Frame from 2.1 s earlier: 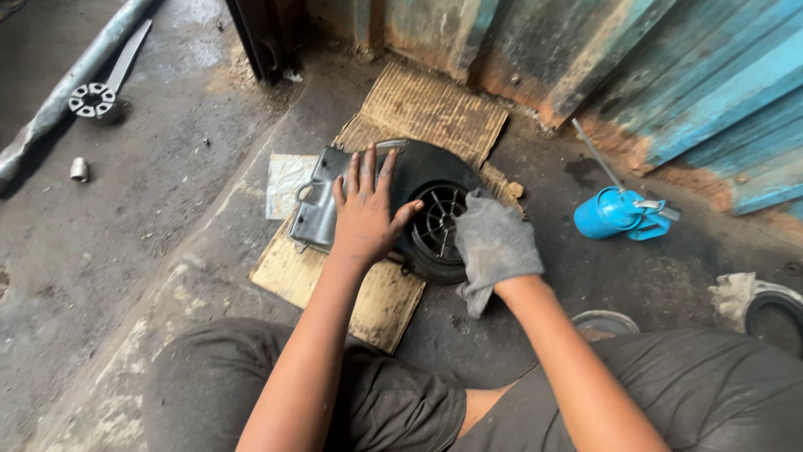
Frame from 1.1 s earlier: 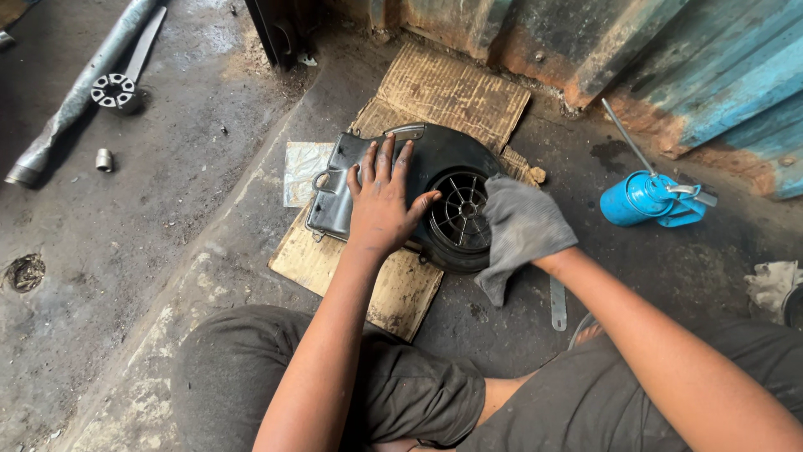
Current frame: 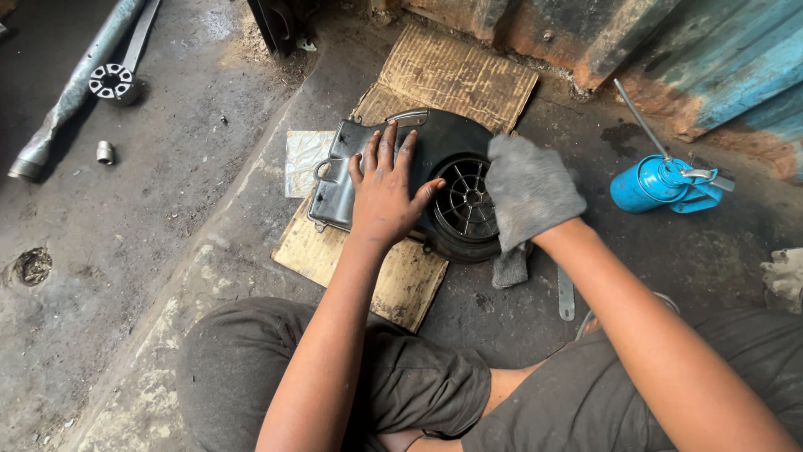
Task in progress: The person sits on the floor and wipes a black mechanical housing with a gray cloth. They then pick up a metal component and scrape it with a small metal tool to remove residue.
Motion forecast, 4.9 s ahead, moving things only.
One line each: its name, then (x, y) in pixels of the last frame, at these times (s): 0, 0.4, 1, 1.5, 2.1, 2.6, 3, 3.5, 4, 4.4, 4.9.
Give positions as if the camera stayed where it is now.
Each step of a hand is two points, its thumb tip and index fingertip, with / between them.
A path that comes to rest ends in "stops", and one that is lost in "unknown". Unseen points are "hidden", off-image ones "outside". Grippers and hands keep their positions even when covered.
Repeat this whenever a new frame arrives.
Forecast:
gray cloth: (531, 197) (524, 198) (516, 197) (515, 196) (515, 195) (513, 197) (512, 196) (513, 195) (513, 194) (513, 194) (527, 188)
right hand: (509, 209)/(502, 183) (498, 201)/(502, 189) (487, 185)/(492, 182) (489, 187)/(496, 183) (487, 181)/(496, 180) (489, 188)/(493, 185) (487, 186)/(493, 186) (491, 190)/(495, 187) (490, 188)/(495, 186) (490, 188)/(496, 186) (505, 177)/(508, 173)

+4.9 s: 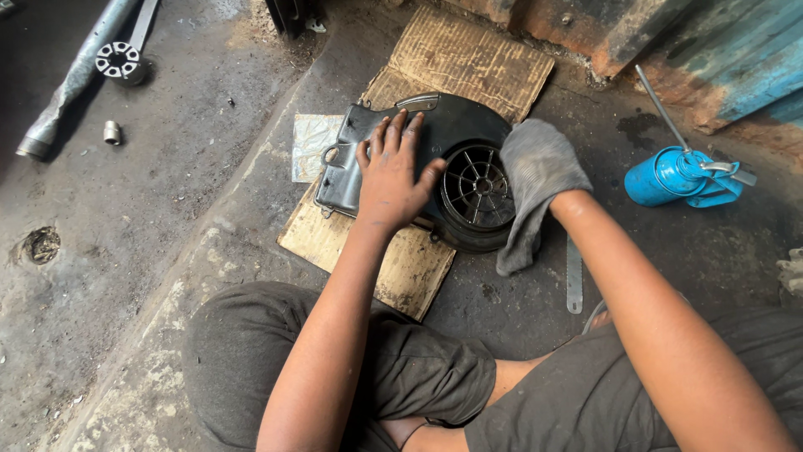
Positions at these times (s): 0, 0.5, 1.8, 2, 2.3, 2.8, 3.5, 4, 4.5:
gray cloth: (541, 177) (525, 179) (515, 174) (502, 171) (494, 177) (494, 177) (490, 181) (488, 186) (504, 187)
left hand: (441, 163)/(416, 113) (422, 159)/(416, 113) stops
right hand: (518, 165)/(522, 161) (487, 166)/(486, 157) (478, 168)/(473, 155) (470, 173)/(468, 161) (459, 173)/(450, 154) (461, 177)/(454, 166) (456, 175)/(449, 173) (452, 181)/(445, 180) (463, 185)/(463, 178)

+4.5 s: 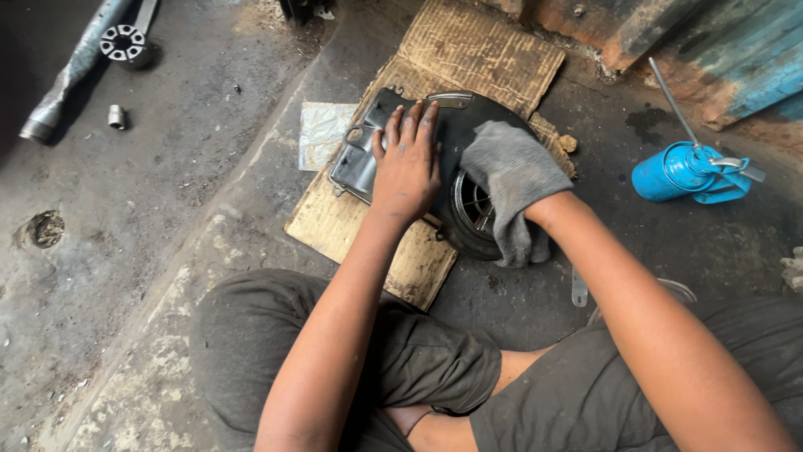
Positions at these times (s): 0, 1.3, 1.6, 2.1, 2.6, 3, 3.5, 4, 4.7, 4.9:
black plastic fan housing: (440, 169) (445, 170) (445, 169) (443, 167) (449, 170) (453, 176) (459, 176) (451, 171) (492, 126) (524, 115)
gray cloth: (516, 180) (541, 241) (578, 232) (548, 191) (554, 231) (655, 238) (787, 231) (642, 148) (643, 183) (694, 173)
left hand: (436, 149)/(432, 102) (434, 150)/(435, 104) (434, 152)/(436, 104) (433, 152)/(435, 103) (432, 155)/(435, 103) (437, 148)/(432, 96) (435, 141)/(427, 92) (331, 115)/(320, 125) (386, 43)/(418, 69) (421, 39)/(450, 53)
right hand: (475, 177)/(474, 169) (499, 264)/(498, 238) (511, 241)/(532, 202) (513, 177)/(518, 166) (507, 270)/(533, 249) (658, 218)/(666, 182) (760, 219)/(781, 188) (585, 170)/(588, 129) (513, 164)/(510, 114) (512, 159)/(512, 101)

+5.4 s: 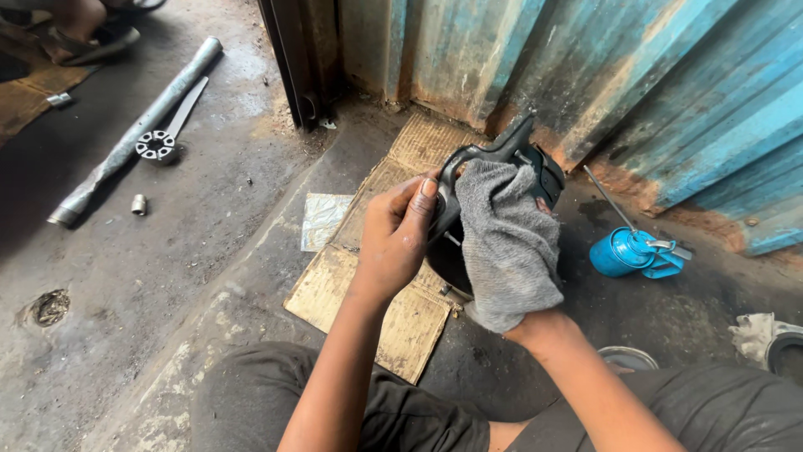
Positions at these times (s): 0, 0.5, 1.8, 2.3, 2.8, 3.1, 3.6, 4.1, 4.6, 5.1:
black plastic fan housing: (492, 201) (512, 215) (507, 209) (506, 208) (501, 197) (487, 189) (384, 199) (414, 230) (420, 238) (420, 238)
gray cloth: (507, 244) (533, 257) (528, 279) (553, 259) (531, 260) (522, 274) (542, 271) (608, 249) (479, 316) (573, 268)
left hand: (432, 185)/(445, 177) (466, 200)/(476, 198) (447, 190)/(479, 191) (457, 195)/(480, 190) (458, 191)/(468, 180) (447, 182)/(447, 171) (321, 202)/(320, 185) (368, 300)/(338, 292) (347, 257)/(419, 200) (495, 255)/(527, 190)
right hand: (462, 258)/(458, 212) (485, 263)/(485, 213) (467, 307)/(467, 252) (474, 303)/(489, 244) (460, 291)/(487, 223) (442, 302)/(476, 229) (507, 267)/(542, 224) (592, 245)/(613, 227) (458, 305)/(470, 300) (540, 235)/(543, 243)

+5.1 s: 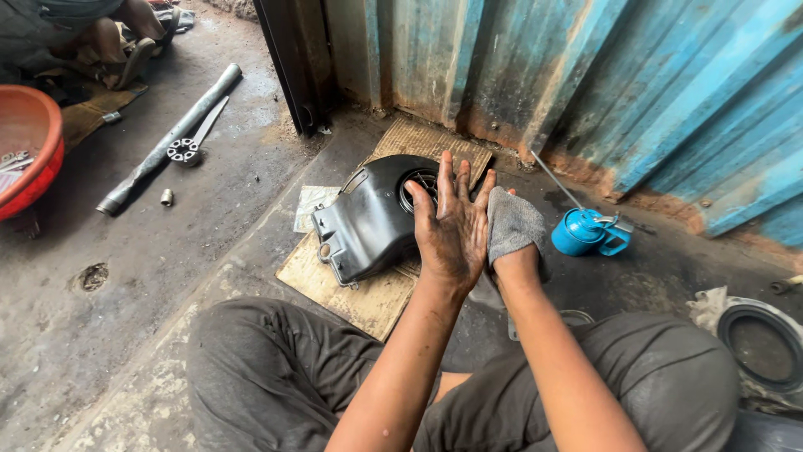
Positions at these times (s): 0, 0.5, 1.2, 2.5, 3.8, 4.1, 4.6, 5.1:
gray cloth: (512, 230) (503, 220) (518, 224) (481, 222) (458, 217) (439, 224) (436, 258) (443, 255)
left hand: (403, 185)/(447, 150) (360, 226)/(408, 192) (463, 236)/(445, 186) (453, 264)/(461, 244) (452, 217)/(458, 220) (449, 240)/(467, 250) (448, 256)/(448, 261) (446, 248)/(448, 255)
right hand: (482, 202)/(488, 210) (463, 208)/(465, 219) (494, 206)/(498, 188) (503, 193)/(497, 193) (533, 173)/(450, 190) (492, 206)/(438, 207) (408, 315)/(427, 254) (483, 233)/(493, 227)

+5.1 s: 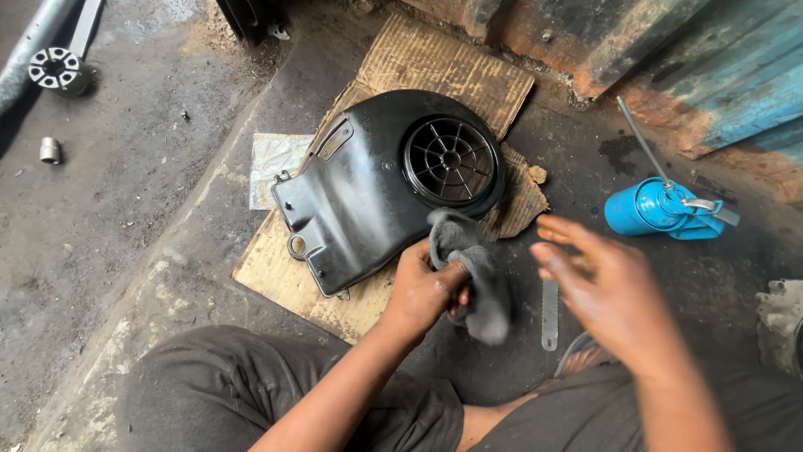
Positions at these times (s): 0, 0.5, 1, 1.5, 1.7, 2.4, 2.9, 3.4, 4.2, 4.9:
gray cloth: (468, 270) (441, 246) (497, 240) (545, 230) (569, 232) (519, 224) (525, 231) (521, 258) (522, 231) (526, 209)
left hand: (473, 260)/(474, 269) (421, 222)/(433, 210) (461, 236)/(446, 225) (495, 265)/(493, 271) (550, 306)/(534, 328) (437, 193)/(393, 136) (440, 190)/(395, 133) (325, 155)/(362, 106) (485, 203)/(498, 200) (456, 210)/(439, 197)
right hand: (535, 250)/(543, 227) (463, 294)/(459, 296) (579, 208)/(564, 208) (592, 187)/(623, 215) (615, 180)/(611, 175) (523, 182)/(512, 178) (536, 195)/(527, 186) (566, 199)/(533, 212) (540, 178)/(528, 180) (593, 191)/(586, 192)

